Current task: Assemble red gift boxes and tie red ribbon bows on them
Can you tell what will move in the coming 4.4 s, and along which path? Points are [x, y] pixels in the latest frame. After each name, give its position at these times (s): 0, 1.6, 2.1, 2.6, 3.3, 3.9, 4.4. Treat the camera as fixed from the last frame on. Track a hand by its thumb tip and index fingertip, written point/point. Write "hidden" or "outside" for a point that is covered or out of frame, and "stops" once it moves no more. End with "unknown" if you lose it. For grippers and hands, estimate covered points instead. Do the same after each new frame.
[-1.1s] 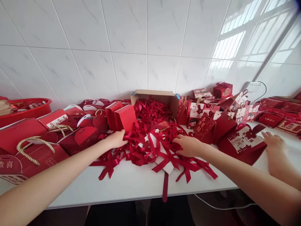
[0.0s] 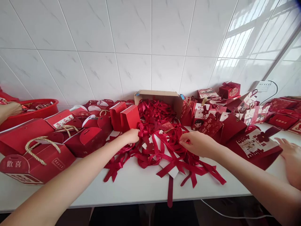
bunch of red satin ribbons: [155, 146] [130, 75] [148, 125] [153, 159] [167, 152] [173, 140] [174, 148]
plain white card: [166, 158] [166, 158] [166, 158] [166, 158] [166, 158] [166, 158] [144, 143]
left hand: [143, 136]/[141, 135] [121, 54]/[129, 57] [148, 118]/[150, 120] [138, 172]/[146, 156] [146, 170]/[153, 164] [125, 150]/[125, 155] [158, 171]/[161, 162]
right hand: [182, 142]/[181, 144] [147, 106]/[149, 108] [152, 129]/[149, 120] [151, 129]/[150, 131] [185, 154]/[178, 148] [195, 110]/[192, 107] [178, 135]/[180, 136]

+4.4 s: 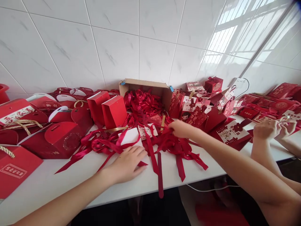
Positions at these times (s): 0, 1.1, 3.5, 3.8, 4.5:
bunch of red satin ribbons: [162, 141] [158, 142] [151, 168] [149, 147] [145, 115]
plain white card: [131, 139] [108, 150] stops
left hand: [146, 166]/[149, 156] [148, 144]/[149, 145] [151, 185]/[154, 142] [131, 162]/[129, 137] [120, 171]/[127, 152]
right hand: [167, 129]/[168, 129] [171, 129]/[170, 125] [149, 169]/[142, 170] unknown

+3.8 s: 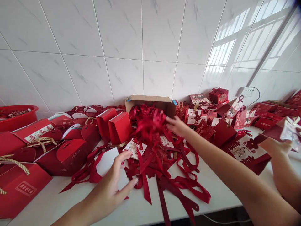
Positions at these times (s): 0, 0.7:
bunch of red satin ribbons: [153, 166] [149, 130]
left hand: [133, 184]/[132, 156] [123, 193]/[131, 171]

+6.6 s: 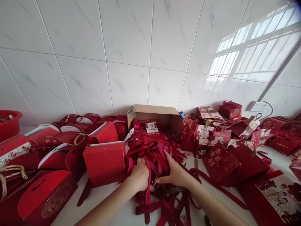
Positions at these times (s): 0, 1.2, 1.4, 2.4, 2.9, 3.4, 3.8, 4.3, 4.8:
bunch of red satin ribbons: [153, 157] [158, 144] [158, 144] [161, 138] [156, 140] stops
white card with red wedding print: [129, 134] [129, 134] [129, 134] [129, 134] [137, 123] [162, 184] outside stops
dark red strap with gold stud: hidden hidden hidden [168, 169] [168, 169] [168, 169] [168, 169] [159, 159] [162, 159]
left hand: [150, 189]/[154, 168] [161, 179]/[161, 154] outside/[159, 205] [157, 149]/[154, 145] [146, 132]/[142, 128] [152, 176]/[151, 170] [139, 194]/[143, 178] [132, 195]/[140, 181] [130, 195]/[141, 187]
right hand: [160, 177]/[165, 148] outside/[188, 204] outside [179, 139]/[175, 140] [218, 122]/[211, 125] [188, 144]/[186, 143] [179, 173]/[174, 168] [167, 188]/[160, 176] [169, 166]/[162, 164]

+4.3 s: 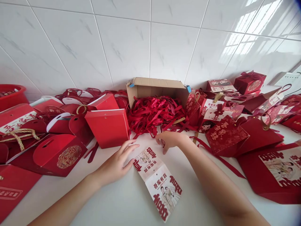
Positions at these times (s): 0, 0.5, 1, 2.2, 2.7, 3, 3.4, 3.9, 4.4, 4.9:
dark red strap with gold stud: [159, 132] [161, 131] [139, 153] [126, 155] [127, 156] [128, 156] [123, 156] [121, 160] [125, 157] [125, 149]
left hand: [131, 158]/[139, 148] [129, 157]/[140, 152] [138, 155]/[141, 144] [125, 156]/[125, 155] [124, 157]/[125, 159] [127, 160]/[128, 161] [130, 160]/[129, 145] [126, 158]/[130, 159] [127, 156]/[132, 158] [126, 150]/[126, 151]
right hand: [165, 155]/[159, 145] [168, 137]/[161, 135] [148, 154]/[143, 149] [134, 158]/[123, 163] [134, 160]/[128, 165] [134, 162]/[128, 167] [137, 157]/[133, 160] [136, 159]/[128, 161] [134, 157]/[128, 157] [130, 156]/[129, 156]

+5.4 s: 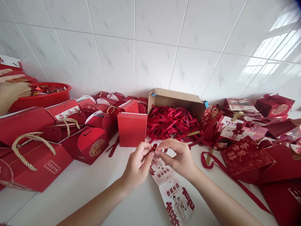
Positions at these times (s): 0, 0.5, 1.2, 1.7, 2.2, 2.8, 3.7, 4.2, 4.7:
white card with red wedding print: [171, 186] [171, 186] [175, 189] [174, 177] [183, 178] [189, 169] [168, 159] [163, 162] [164, 163]
dark red strap with gold stud: [153, 148] [155, 150] [196, 156] hidden hidden hidden hidden hidden hidden
plain red gift box: [132, 129] [132, 129] [132, 129] [132, 129] [132, 128] [145, 137] [160, 170] [161, 166] [163, 165]
left hand: [155, 151]/[153, 153] [154, 155]/[156, 155] [158, 183]/[180, 174] [164, 160]/[179, 171] [125, 118]/[112, 102] [144, 130]/[143, 126] [156, 154]/[157, 152] [158, 153]/[154, 143] [163, 154]/[158, 151]
right hand: [158, 153]/[156, 151] [156, 155]/[158, 145] [195, 158]/[192, 158] [191, 159]/[182, 156] [192, 176]/[188, 162] [200, 167]/[197, 154] [182, 160]/[183, 156] [169, 155]/[172, 154] [169, 155]/[173, 155]

